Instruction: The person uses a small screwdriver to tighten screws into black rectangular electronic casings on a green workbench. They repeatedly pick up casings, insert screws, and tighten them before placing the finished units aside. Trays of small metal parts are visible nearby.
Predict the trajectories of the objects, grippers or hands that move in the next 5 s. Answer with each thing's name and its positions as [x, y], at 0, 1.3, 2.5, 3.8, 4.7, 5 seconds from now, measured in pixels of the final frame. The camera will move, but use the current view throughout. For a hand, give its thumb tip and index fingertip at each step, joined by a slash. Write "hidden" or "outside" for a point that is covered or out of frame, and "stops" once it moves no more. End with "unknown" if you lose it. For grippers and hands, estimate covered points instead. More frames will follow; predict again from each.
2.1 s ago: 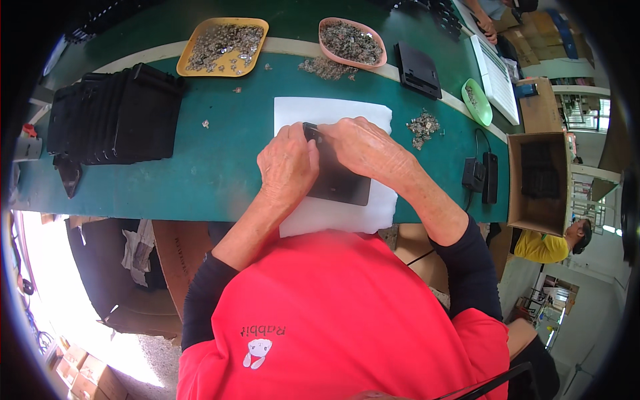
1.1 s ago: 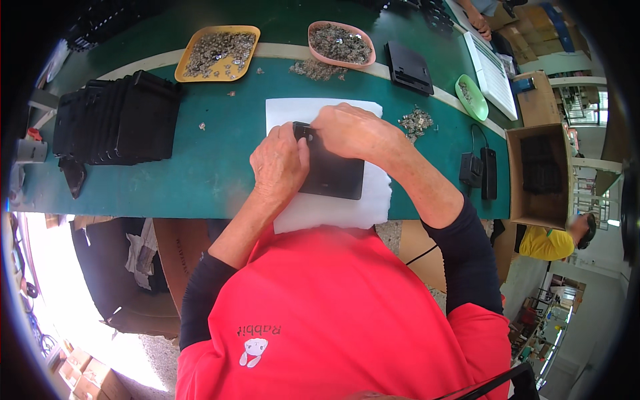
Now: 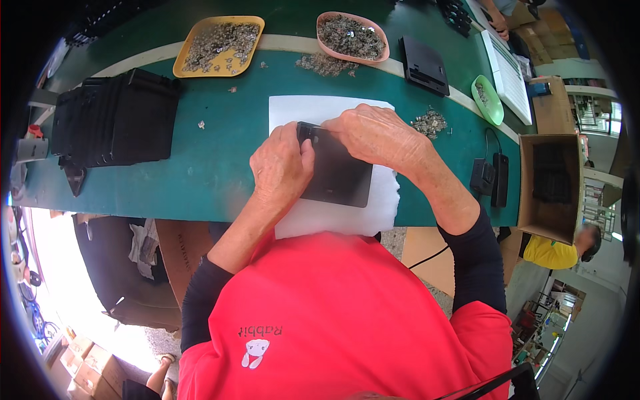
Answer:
black rectangular casing: [333, 168] [338, 159] [319, 163] stops
small yellow-handled screwdriver: [322, 127] [407, 99] [351, 81] [355, 173] [392, 125] [383, 109]
left hand: [306, 143]/[295, 126] [328, 130]/[340, 116] [225, 60]/[221, 62] [226, 60]/[220, 64] [318, 100]/[324, 90] [340, 125]/[339, 118]
right hand: [351, 132]/[331, 132] [398, 101]/[399, 98] [362, 86]/[361, 83] [345, 178]/[349, 177] [366, 128]/[371, 125] [348, 121]/[353, 117]

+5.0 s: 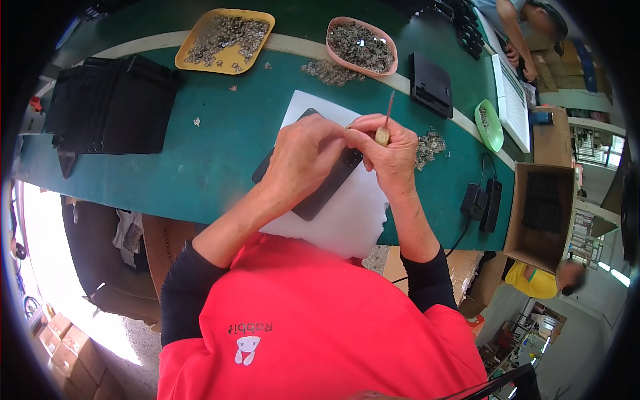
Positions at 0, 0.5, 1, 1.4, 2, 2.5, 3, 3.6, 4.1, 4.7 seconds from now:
black rectangular casing: [325, 182] [325, 182] [325, 182] [315, 162] [317, 163] stops
small yellow-handled screwdriver: [385, 127] [359, 121] [355, 124] [345, 111] [332, 128] [343, 137] [342, 141] [339, 117] [339, 112] [346, 123]
small metal part: [346, 129] [328, 136] hidden hidden hidden hidden hidden hidden hidden hidden
left hand: [338, 138]/[339, 130] [322, 139]/[322, 137] [320, 145]/[318, 141] [308, 152]/[304, 153] [310, 152]/[303, 153] [308, 152]/[302, 153] [305, 150]/[299, 153] [304, 150]/[298, 153] [305, 151]/[303, 151] [293, 146]/[297, 141]
right hand: [347, 135]/[353, 131] [337, 137]/[333, 132] [332, 133]/[331, 134] [338, 118]/[339, 115] [339, 135]/[339, 130] [347, 134]/[340, 130] [346, 133]/[339, 131] [337, 133]/[337, 127] [334, 135]/[338, 126] [338, 140]/[341, 132]

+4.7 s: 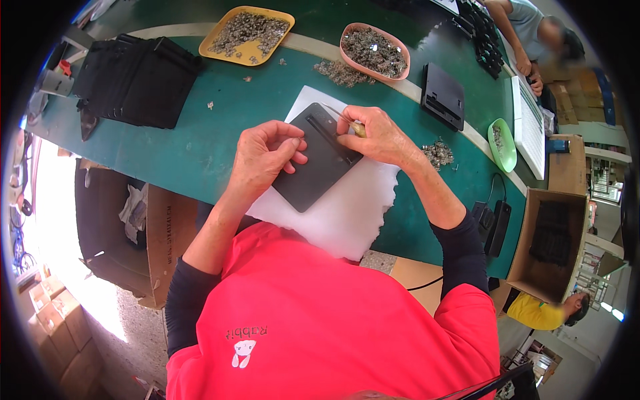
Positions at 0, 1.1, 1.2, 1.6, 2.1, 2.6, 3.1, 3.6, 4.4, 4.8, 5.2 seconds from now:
black rectangular casing: [315, 159] [306, 160] [306, 160] [310, 163] [318, 164] [327, 161] [329, 158] [332, 162] [327, 160] stops
small yellow-handled screwdriver: [352, 123] [337, 119] [337, 119] [335, 119] [350, 127] [363, 126] [363, 124] [353, 133] [356, 139] [346, 144] [343, 141]
left hand: [296, 138]/[301, 135] [296, 118]/[297, 112] [294, 118]/[295, 113] [299, 118]/[301, 114] [306, 119]/[300, 118] [325, 140]/[313, 118] [325, 141]/[316, 124] [326, 141]/[318, 124] [316, 152]/[317, 123] [323, 164]/[324, 137] [324, 166]/[326, 137]
right hand: [342, 139]/[346, 132] [338, 140]/[338, 135] [339, 139]/[338, 134] [337, 139]/[337, 135] [341, 139]/[344, 133] [347, 137]/[352, 131] [353, 131]/[358, 129] [368, 145]/[359, 132] [372, 157]/[360, 136] [369, 170]/[356, 144] [366, 164]/[351, 138]

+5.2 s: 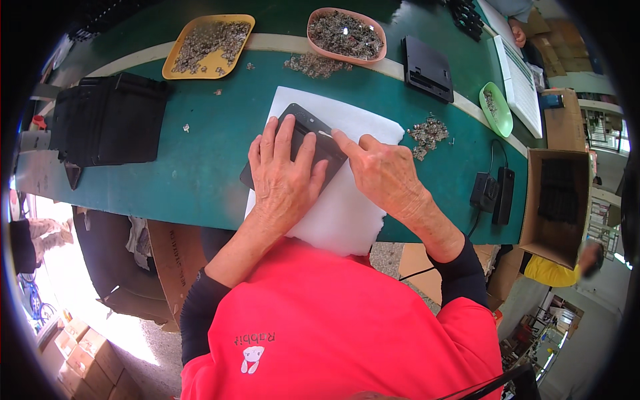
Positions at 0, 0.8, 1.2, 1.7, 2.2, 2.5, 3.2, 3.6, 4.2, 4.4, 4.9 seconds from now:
black rectangular casing: [316, 156] [310, 156] [313, 159] [314, 134] [324, 145] [324, 146] [333, 164] stops
small yellow-handled screwdriver: [330, 136] [330, 135] [329, 137] [333, 129] [337, 121] [333, 120] hidden hidden hidden hidden hidden
left hand: [316, 165]/[311, 135] [318, 165]/[312, 136] [319, 166]/[315, 138] [332, 160]/[328, 132] [335, 154]/[321, 122] [334, 154]/[313, 118] [336, 143]/[313, 113] stops
right hand: [358, 155]/[338, 131] [359, 158]/[336, 132] [356, 160]/[340, 136] [351, 138]/[353, 142] [354, 131]/[342, 115] [352, 135]/[343, 119] [351, 127]/[343, 111] stops

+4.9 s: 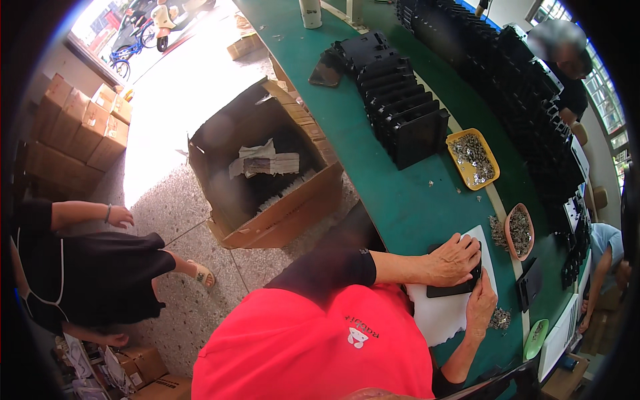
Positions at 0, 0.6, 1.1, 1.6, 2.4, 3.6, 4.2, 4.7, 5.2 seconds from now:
black rectangular casing: [457, 285] [458, 284] [457, 284] [453, 277] [452, 275] [447, 275] [452, 270] [447, 256] [483, 249]
small yellow-handled screwdriver: hidden hidden hidden hidden [470, 255] hidden [485, 268] stops
left hand: [467, 278]/[475, 253] [468, 277]/[475, 252] [469, 278]/[474, 253] [461, 272]/[475, 250] [454, 265]/[468, 238] [453, 262]/[465, 240] [458, 248]/[461, 234] [460, 230]/[462, 229] [490, 230]/[496, 226]
right hand: [481, 280]/[484, 268] [481, 279]/[483, 268] [481, 279]/[484, 267] [478, 282]/[483, 270] [469, 277]/[473, 259] [464, 273]/[467, 268] [482, 273]/[483, 268] [481, 272]/[474, 275] [483, 273]/[474, 273]

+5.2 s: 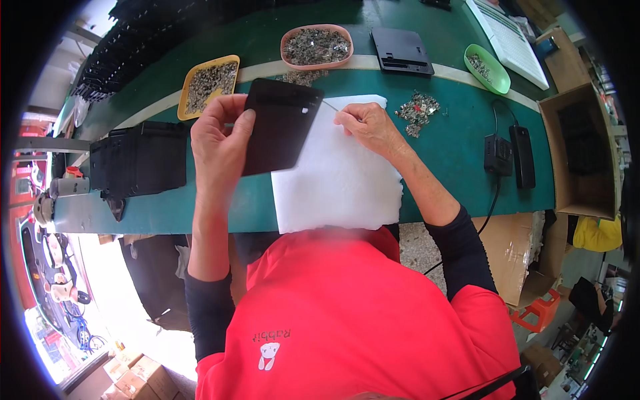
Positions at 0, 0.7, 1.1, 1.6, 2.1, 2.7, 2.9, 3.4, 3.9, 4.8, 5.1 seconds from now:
black rectangular casing: [277, 126] [293, 147] stops
small yellow-handled screwdriver: [337, 110] [345, 163] [338, 163] [337, 167] [333, 170] [370, 130] [369, 134] [355, 152] [366, 137] [349, 144] [354, 111]
left hand: [252, 114]/[253, 102] [317, 176]/[315, 162] [317, 170]/[317, 162] [317, 171]/[318, 166] [312, 177]/[317, 169] [323, 167]/[314, 146] [326, 169]/[316, 144] [329, 173]/[321, 143] stops
right hand: [339, 116]/[339, 124] [356, 164]/[358, 165] [349, 166]/[352, 169] [354, 178]/[352, 173] [354, 182]/[349, 174] [356, 142]/[350, 139] [353, 144]/[348, 138] [337, 155]/[333, 139] [340, 146]/[339, 130] [329, 146]/[326, 137] [332, 129]/[337, 126]

